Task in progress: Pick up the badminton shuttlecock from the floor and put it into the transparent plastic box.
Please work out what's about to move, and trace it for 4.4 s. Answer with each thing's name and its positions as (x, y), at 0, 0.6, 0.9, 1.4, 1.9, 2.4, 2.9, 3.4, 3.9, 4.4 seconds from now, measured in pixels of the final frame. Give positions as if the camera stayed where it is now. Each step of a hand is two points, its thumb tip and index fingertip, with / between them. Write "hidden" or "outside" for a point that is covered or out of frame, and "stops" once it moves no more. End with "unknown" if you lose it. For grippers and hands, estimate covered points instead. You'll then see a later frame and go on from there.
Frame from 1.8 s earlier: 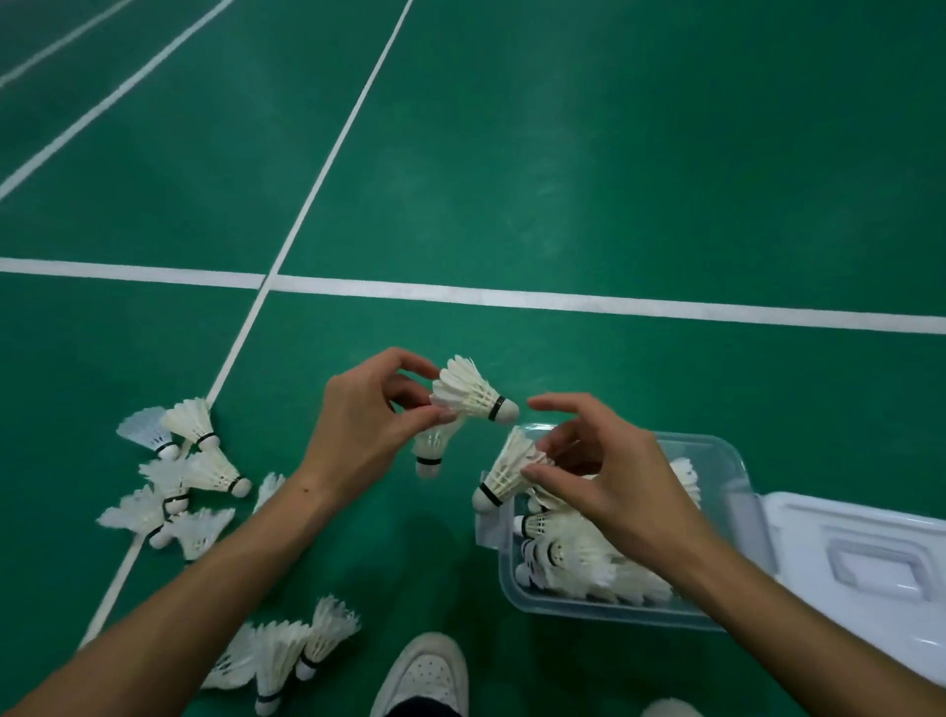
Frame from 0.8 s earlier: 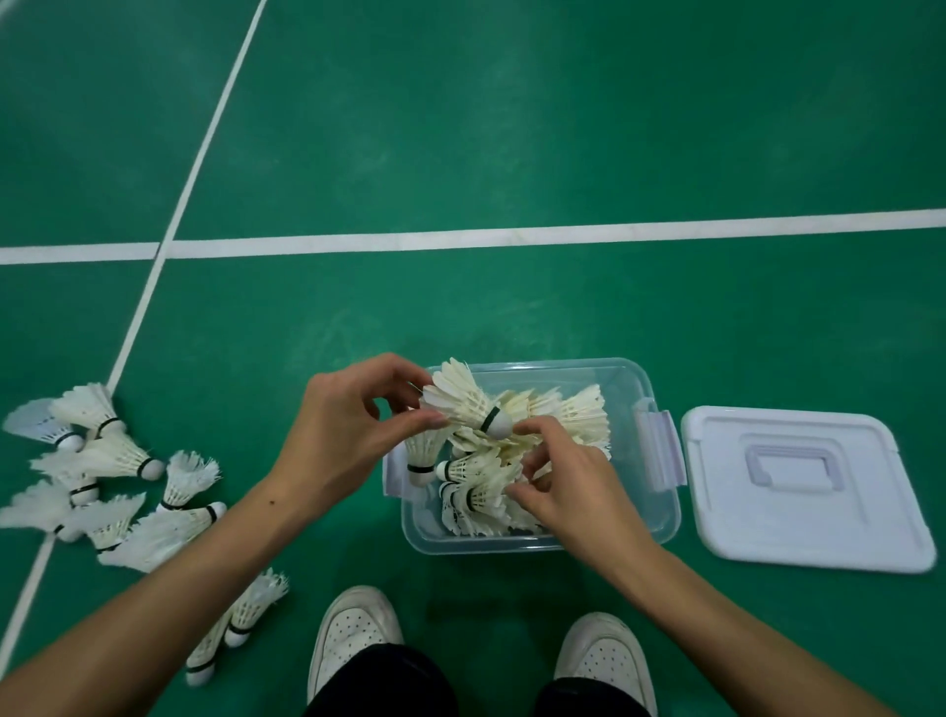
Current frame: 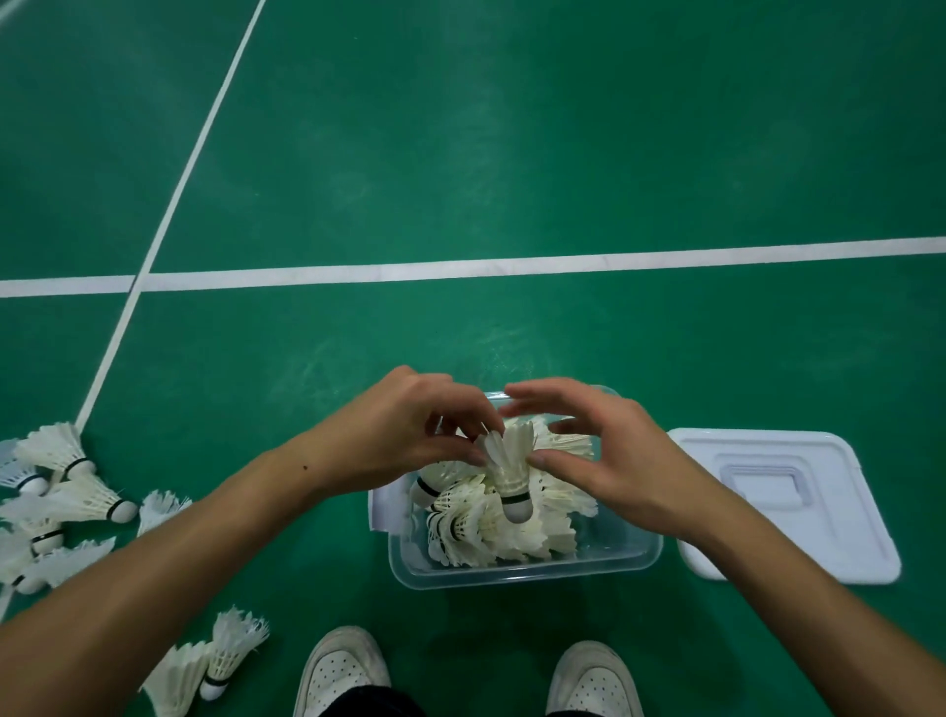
white feather shuttlecock: (510, 466) (571, 455) (544, 503) (524, 522) (552, 530) hidden hidden hidden hidden hidden
white feather shuttlecock: (436, 479) (441, 474) (445, 479) (462, 504) (524, 494) (613, 482) (576, 506) (561, 513) hidden hidden
left hand: (484, 455)/(501, 428) (466, 439)/(474, 392) (468, 447)/(474, 403) (496, 475)/(495, 435) (555, 477)/(562, 416) (537, 501)/(533, 449) (538, 539)/(536, 492) (538, 550)/(535, 490) (353, 455)/(332, 403) (88, 543)/(60, 494)
right hand: (529, 456)/(510, 390) (601, 476)/(604, 426) (564, 527)/(568, 484) (538, 555)/(543, 500) (562, 497)/(562, 436) (623, 500)/(620, 435) (576, 527)/(566, 474) (578, 543)/(576, 454) (427, 437)/(443, 368) (163, 515)/(169, 444)

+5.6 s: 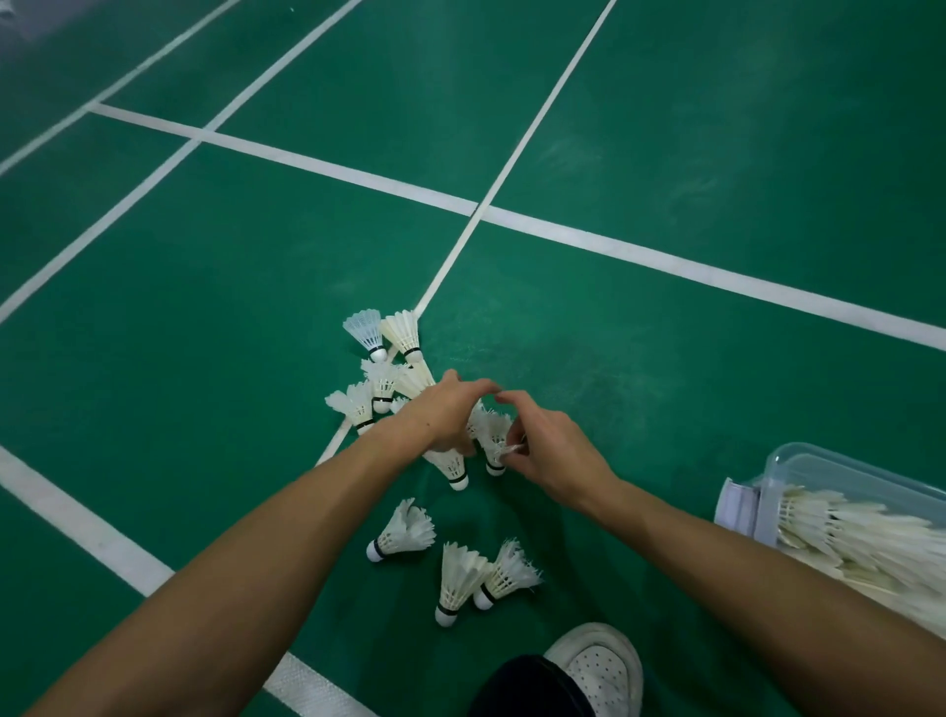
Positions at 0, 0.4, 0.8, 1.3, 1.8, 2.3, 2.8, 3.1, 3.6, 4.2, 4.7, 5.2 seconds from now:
white feather shuttlecock: (494, 439) (607, 426) outside outside (842, 561) (906, 589) (906, 589) (906, 589) hidden hidden hidden hidden
frayed white feather shuttlecock: (475, 418) (519, 404) (796, 443) (885, 441) (836, 434) (855, 488) (929, 538) outside (830, 564) hidden hidden hidden
white feather shuttlecock: (448, 464) (498, 460) (773, 528) (880, 526) (830, 513) (822, 546) (874, 567) (874, 532) (852, 530) outside outside outside
left hand: (471, 452)/(498, 385) (521, 441)/(509, 423) (801, 501)/(771, 476) (901, 499)/(864, 471) (841, 490)/(827, 463) (837, 529)/(847, 512) (917, 554)/(933, 538) (883, 512)/(926, 458) (858, 511)/(889, 463) outside outside (845, 580)/(881, 518)
right hand: (501, 457)/(496, 395) (615, 444)/(623, 388) outside outside (807, 556)/(833, 539) (895, 578)/(922, 543) (942, 575)/outside outside (856, 586)/(860, 564) outside outside outside

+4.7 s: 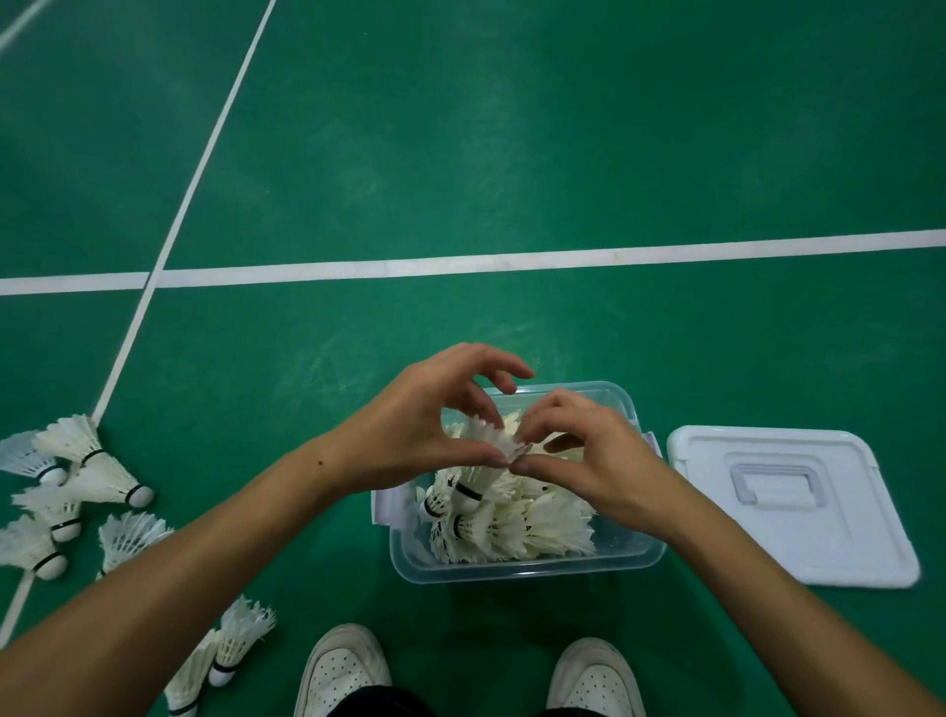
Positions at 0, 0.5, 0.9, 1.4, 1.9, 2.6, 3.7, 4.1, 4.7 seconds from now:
white feather shuttlecock: (485, 455) (529, 463) (506, 477) (482, 482) hidden hidden hidden hidden hidden
cream feather shuttlecock: (109, 482) (109, 482) (109, 482) (109, 482) (109, 482) (200, 486) (451, 399) (579, 451) (534, 461)
ragged white feather shuttlecock: (132, 540) (132, 540) (132, 540) (132, 540) (132, 540) (132, 540) (354, 412) (467, 417) (490, 432)
worn white feather shuttlecock: hidden (93, 645) (93, 645) (93, 645) (93, 645) (84, 652) (308, 464) (441, 478) (457, 474)
left hand: (506, 452)/(522, 370) (468, 493)/(477, 431) (488, 493)/(491, 444) (418, 444)/(393, 374) (171, 509)/(129, 448) (138, 677)/(90, 547) (368, 457)/(327, 427) (483, 456)/(446, 442) (504, 467)/(472, 445)
right hand: (512, 465)/(514, 447) (549, 479)/(549, 463) (528, 494)/(523, 486) (500, 440)/(508, 404) (217, 483)/(232, 438) (225, 499)/(199, 456) (477, 407)/(478, 341) (594, 461)/(597, 403) (535, 475)/(532, 416)

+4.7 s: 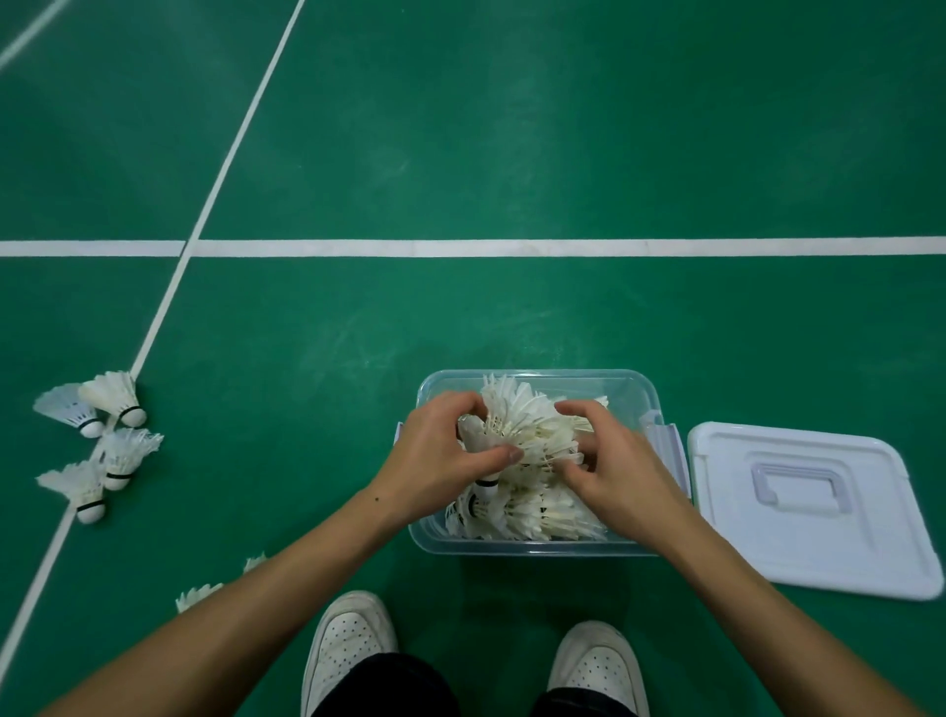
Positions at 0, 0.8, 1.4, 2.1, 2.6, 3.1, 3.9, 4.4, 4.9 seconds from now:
ragged white feather shuttlecock: (513, 412) (565, 396) (627, 431) (587, 434) hidden hidden hidden hidden hidden
worn white feather shuttlecock: (479, 451) (527, 415) (543, 437) (529, 429) (524, 418) (485, 500) (467, 517) hidden hidden
left hand: (525, 447)/(494, 425) (558, 428)/(545, 389) (557, 467)/(562, 396) (555, 465)/(545, 402) (549, 451)/(555, 349) (481, 451)/(474, 373) (410, 437)/(405, 385) (180, 515)/(173, 468) (213, 639)/(202, 559)
right hand: (554, 459)/(555, 401) (571, 433)/(587, 359) (635, 456)/(651, 390) (600, 480)/(613, 392) (539, 442)/(548, 371) (501, 514)/(503, 437) (495, 508)/(503, 438) (267, 524)/(266, 455) (226, 598)/(211, 514)

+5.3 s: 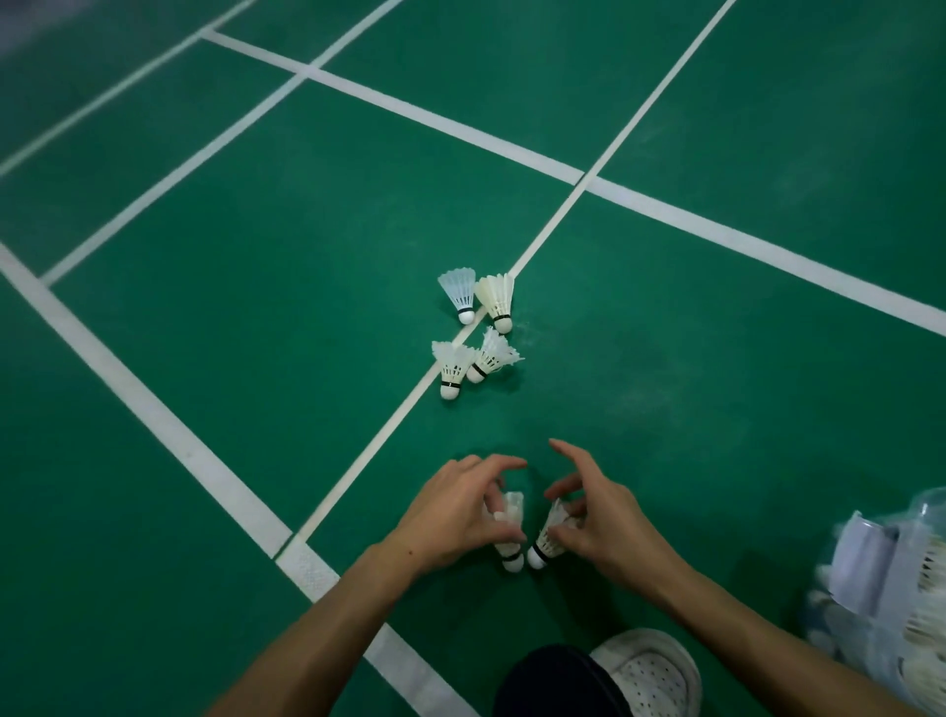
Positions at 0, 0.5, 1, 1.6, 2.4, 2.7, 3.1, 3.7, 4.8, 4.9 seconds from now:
frayed white feather shuttlecock: (554, 534) (575, 501) (716, 496) outside outside outside hidden hidden hidden hidden
white feather shuttlecock: (508, 531) (444, 405) (551, 419) outside (918, 680) outside outside outside outside outside
white feather shuttlecock: (452, 367) (454, 358) (597, 354) outside outside outside outside outside hidden hidden
left hand: (528, 537)/(525, 459) (467, 364)/(449, 323) (604, 373)/(579, 374) outside outside outside outside outside outside outside
right hand: (554, 530)/(549, 441) (581, 497)/(585, 408) (713, 493)/(760, 383) outside outside outside outside outside outside outside

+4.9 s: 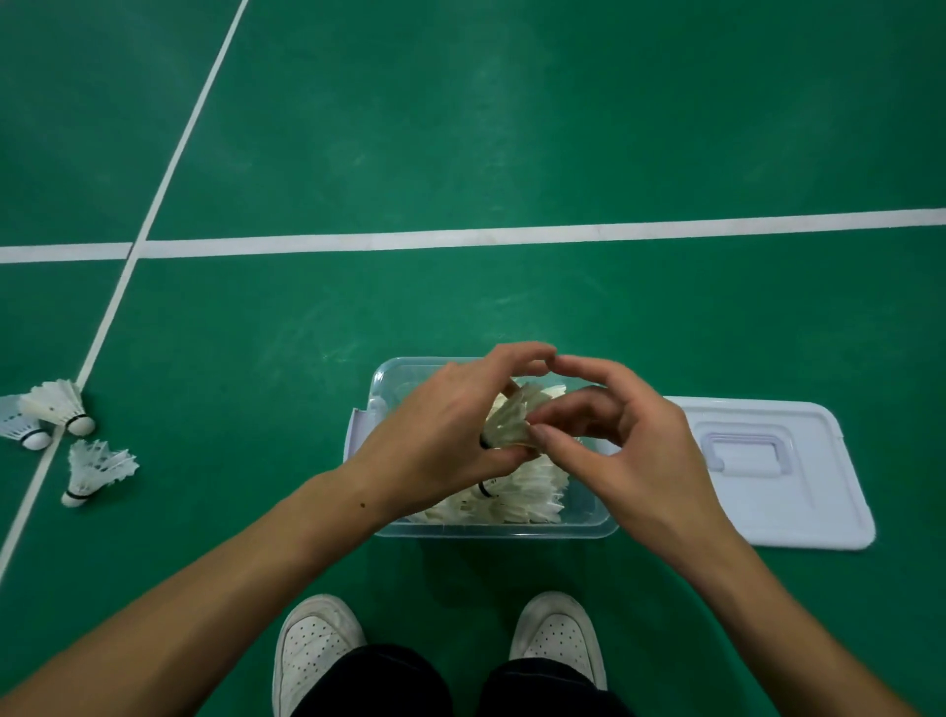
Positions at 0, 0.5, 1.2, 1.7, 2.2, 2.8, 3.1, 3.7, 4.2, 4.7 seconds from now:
white feather shuttlecock: (514, 420) (587, 429) (520, 492) stops
ragged white feather shuttlecock: (96, 472) (96, 472) (96, 472) (96, 472) (96, 472) (96, 472) (96, 472) (110, 449) (301, 331) (447, 384)
cream feather shuttlecock: (59, 405) (59, 405) (59, 405) (59, 405) (59, 405) (59, 405) (59, 405) (95, 405) (230, 333) (337, 309)
pale blue plastic shuttlecock: (18, 421) (18, 421) (18, 421) (18, 421) (18, 421) (18, 421) (18, 421) (80, 456) (214, 395) (314, 377)
left hand: (537, 451)/(548, 353) (518, 492)/(511, 395) (508, 513)/(495, 472) (498, 499)/(489, 449) (312, 441)/(289, 377) (13, 453)/outside (18, 430)/outside (77, 420)/(70, 429) (204, 363)/(199, 357) (306, 340)/(305, 328)
right hand: (537, 433)/(551, 366) (631, 449)/(654, 379) (559, 510)/(546, 444) (581, 475)/(578, 418) (379, 402)/(388, 338) (81, 441)/(82, 387) (42, 470)/(50, 409) (94, 447)/(70, 396) (293, 337)/(296, 273) (453, 389)/(468, 323)

